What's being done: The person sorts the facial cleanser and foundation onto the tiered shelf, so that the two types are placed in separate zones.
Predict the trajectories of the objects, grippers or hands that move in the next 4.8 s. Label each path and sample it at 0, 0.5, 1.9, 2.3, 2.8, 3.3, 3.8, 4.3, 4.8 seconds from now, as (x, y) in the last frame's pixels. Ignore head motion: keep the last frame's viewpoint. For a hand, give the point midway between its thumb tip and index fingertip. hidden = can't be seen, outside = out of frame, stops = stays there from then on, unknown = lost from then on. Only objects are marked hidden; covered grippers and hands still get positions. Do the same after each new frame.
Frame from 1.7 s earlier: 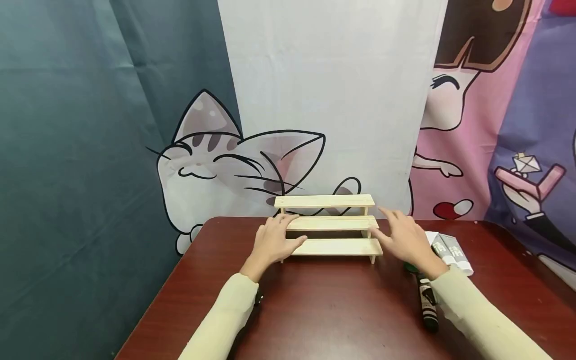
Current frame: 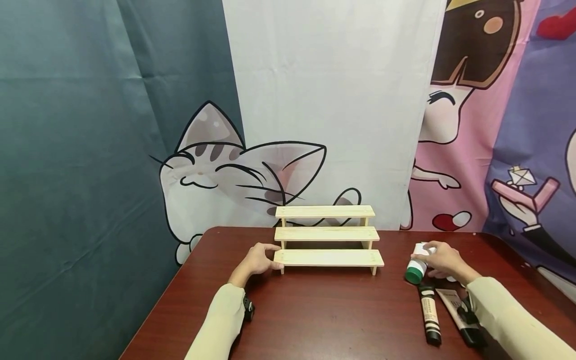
white tube with green cap: (419, 263) (418, 264) (395, 231) (374, 220) (352, 209) (331, 200) (316, 194) (303, 189) (297, 187)
right hand: (421, 254) (419, 254) (398, 222) (379, 214) (356, 204) (335, 196) (320, 190) (306, 187) (301, 185)

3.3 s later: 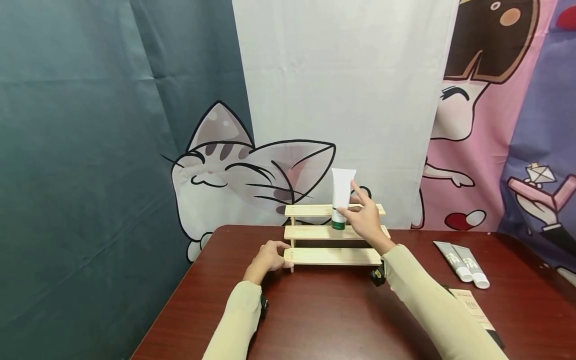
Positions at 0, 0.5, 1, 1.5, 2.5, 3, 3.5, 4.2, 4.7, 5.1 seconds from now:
white tube with green cap: (341, 198) (326, 192) (312, 188) (306, 186) stops
right hand: (345, 195) (329, 188) (315, 185) (310, 184) (308, 187) (310, 190) (321, 194) (334, 200) (349, 206) (367, 210)

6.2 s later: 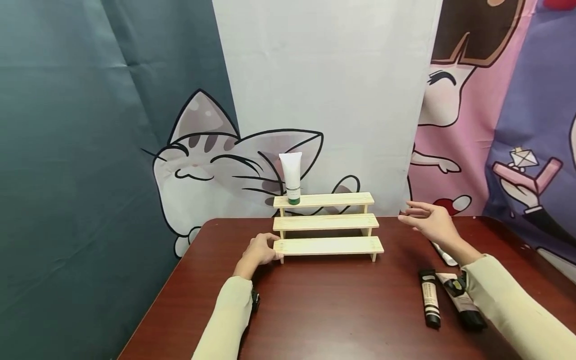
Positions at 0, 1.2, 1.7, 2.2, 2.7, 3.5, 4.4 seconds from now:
silver tube with white cap: (440, 247) (440, 247) (442, 248) hidden hidden (425, 244) (403, 216)
right hand: (403, 210) (444, 232) (441, 235) unknown

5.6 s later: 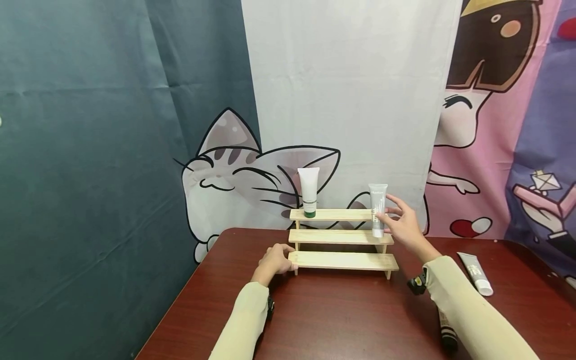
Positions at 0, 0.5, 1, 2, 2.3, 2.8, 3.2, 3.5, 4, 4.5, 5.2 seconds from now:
silver tube with white cap: (378, 210) (367, 201) (352, 196) (337, 193) stops
right hand: (383, 203) (371, 195) (355, 191) (341, 188) (338, 190) (338, 190) (337, 191) (338, 190) (341, 193) (354, 195) (383, 211)

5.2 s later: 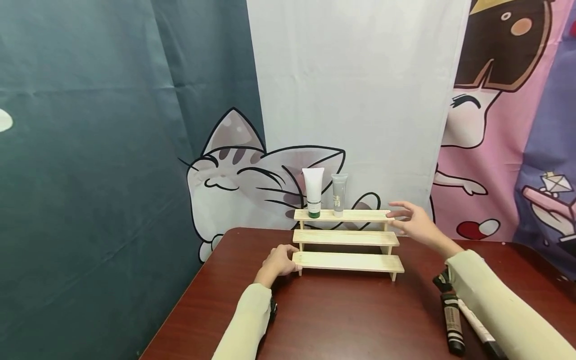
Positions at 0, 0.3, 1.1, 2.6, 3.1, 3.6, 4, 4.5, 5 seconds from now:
silver tube with white cap: (483, 276) (483, 276) (483, 276) (483, 276) (483, 276) (473, 270) (465, 265) (450, 251) (441, 238)
right hand: (389, 212) (409, 221) (445, 237) (489, 265) (484, 270) unknown

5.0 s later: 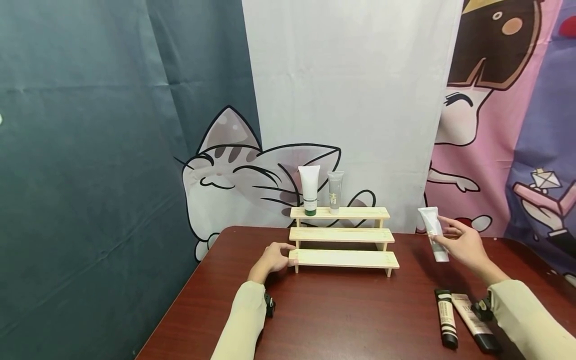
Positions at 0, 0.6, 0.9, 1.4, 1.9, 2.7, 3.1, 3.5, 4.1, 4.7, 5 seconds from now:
silver tube with white cap: (435, 234) (420, 222) (411, 214) (396, 208) (388, 203) (375, 198) (370, 197) (367, 195) (364, 193) stops
right hand: (437, 227) (423, 215) (416, 208) (401, 200) (393, 196) (380, 193) (375, 191) (371, 189) (369, 189) stops

